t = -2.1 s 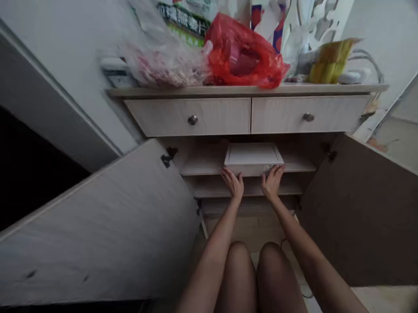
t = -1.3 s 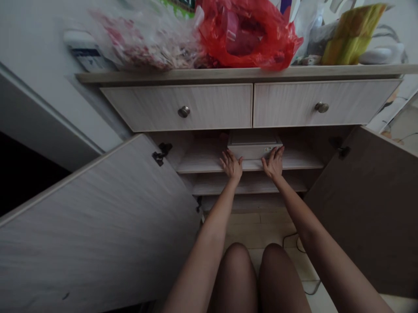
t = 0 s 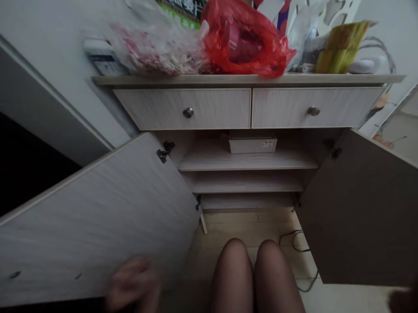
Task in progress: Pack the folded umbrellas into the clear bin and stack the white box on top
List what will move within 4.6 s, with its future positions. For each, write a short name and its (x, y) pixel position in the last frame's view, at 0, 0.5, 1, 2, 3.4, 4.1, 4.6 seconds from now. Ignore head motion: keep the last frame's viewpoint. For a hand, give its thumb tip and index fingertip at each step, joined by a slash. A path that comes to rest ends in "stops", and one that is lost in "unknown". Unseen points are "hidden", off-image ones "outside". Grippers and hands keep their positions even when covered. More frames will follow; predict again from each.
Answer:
wooden cabinet door: (111, 235) (115, 230) (192, 194) (207, 177) (202, 187) (202, 187) (205, 182)
wooden cabinet door: (362, 213) (344, 206) (322, 198) (294, 176) (301, 187) (301, 187) (298, 183)

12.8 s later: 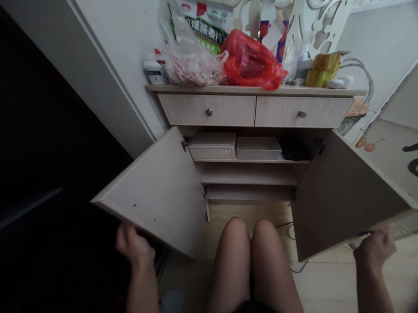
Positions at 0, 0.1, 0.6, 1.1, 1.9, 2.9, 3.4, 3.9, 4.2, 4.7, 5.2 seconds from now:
wooden cabinet door: (160, 196) (172, 193) (213, 173) (216, 167) (216, 163) (217, 168) (217, 168) (217, 168) (216, 165) (216, 164) (215, 171)
wooden cabinet door: hidden (328, 192) (293, 172) (287, 168) (288, 166) (290, 169) (290, 169) (290, 169) (286, 168) (284, 168) (288, 172)
left hand: (132, 221)/(134, 213) (152, 219)/(150, 214) (233, 179)/(233, 180) (247, 161)/(246, 162) (248, 155)/(247, 156) (227, 159)/(231, 177) (237, 146)/(244, 163) (236, 147)/(242, 163) (248, 151)/(245, 153) (248, 150)/(248, 153) (245, 160)/(245, 163)

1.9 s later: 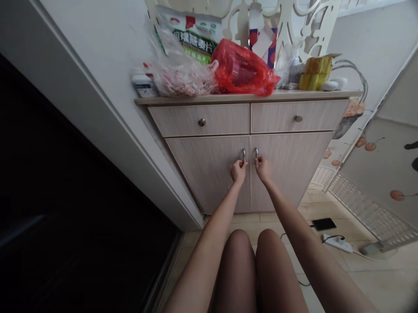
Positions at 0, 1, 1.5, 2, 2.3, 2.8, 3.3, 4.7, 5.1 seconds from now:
wooden cabinet door: (213, 174) (213, 181) (213, 181) (213, 181) (213, 176) (214, 175) (212, 182) (152, 214) (136, 220)
wooden cabinet door: (288, 171) (291, 176) (291, 176) (291, 176) (286, 175) (285, 174) (288, 179) hidden (361, 204)
left hand: (246, 163)/(245, 164) (223, 171)/(229, 190) (233, 155)/(242, 172) (233, 156)/(240, 172) (246, 159)/(242, 161) (246, 158)/(246, 160) (243, 170)/(243, 172) (99, 246)/(105, 245) (136, 237)/(117, 231)
right hand: (256, 159)/(257, 161) (275, 163)/(276, 178) unknown

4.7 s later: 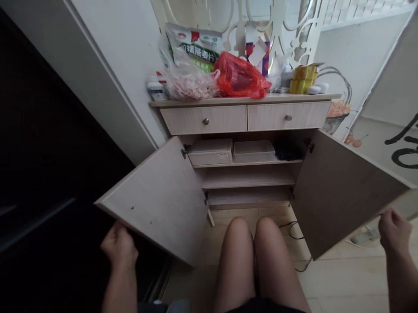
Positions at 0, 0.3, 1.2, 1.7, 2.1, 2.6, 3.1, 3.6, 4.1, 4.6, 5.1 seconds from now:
wooden cabinet door: (162, 200) (151, 200) stops
clear plastic bin: (253, 151) (253, 151) (254, 153) (252, 201) (251, 213) (254, 213) (254, 212) stops
blue checked folded umbrella: hidden hidden hidden hidden hidden hidden hidden (267, 189) (253, 205) stops
left hand: (124, 221)/(127, 221) (156, 209)/(143, 202) (235, 156)/(238, 157) (224, 213)/(231, 211) (224, 224)/(224, 215) (227, 223)/(228, 218) unknown

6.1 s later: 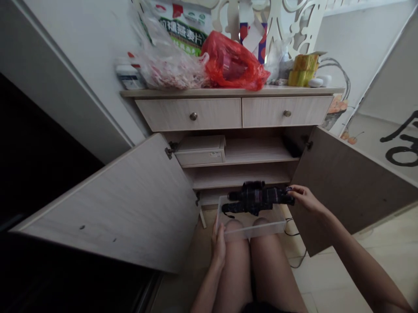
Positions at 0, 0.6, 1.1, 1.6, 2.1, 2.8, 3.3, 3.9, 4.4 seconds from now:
blue checked folded umbrella: (240, 208) (246, 207) (246, 206) (246, 203) (247, 204) (246, 206) (244, 205) (246, 205) (249, 203)
dark plaid folded umbrella: (261, 196) (250, 219) (250, 219) (250, 215) (250, 216) (238, 219) (241, 216) (247, 214) (249, 211)
navy folded umbrella: (293, 147) (293, 147) (293, 147) (290, 145) (280, 154) (263, 215) (244, 225) (249, 224) (252, 221)
left hand: (220, 221)/(219, 214) (219, 223)/(218, 214) (219, 224)/(218, 214) (217, 224)/(218, 217) (219, 223)/(219, 216) (218, 225)/(220, 216) (216, 225)/(217, 216) (213, 185)/(208, 179) (219, 156)/(221, 150)
right hand: (287, 193)/(287, 192) (275, 213)/(269, 210) (270, 204)/(266, 201) (288, 156)/(291, 152) (294, 159)/(294, 159) (286, 207)/(282, 205) (266, 222)/(262, 219) (273, 204)/(264, 206) (275, 204)/(267, 204)

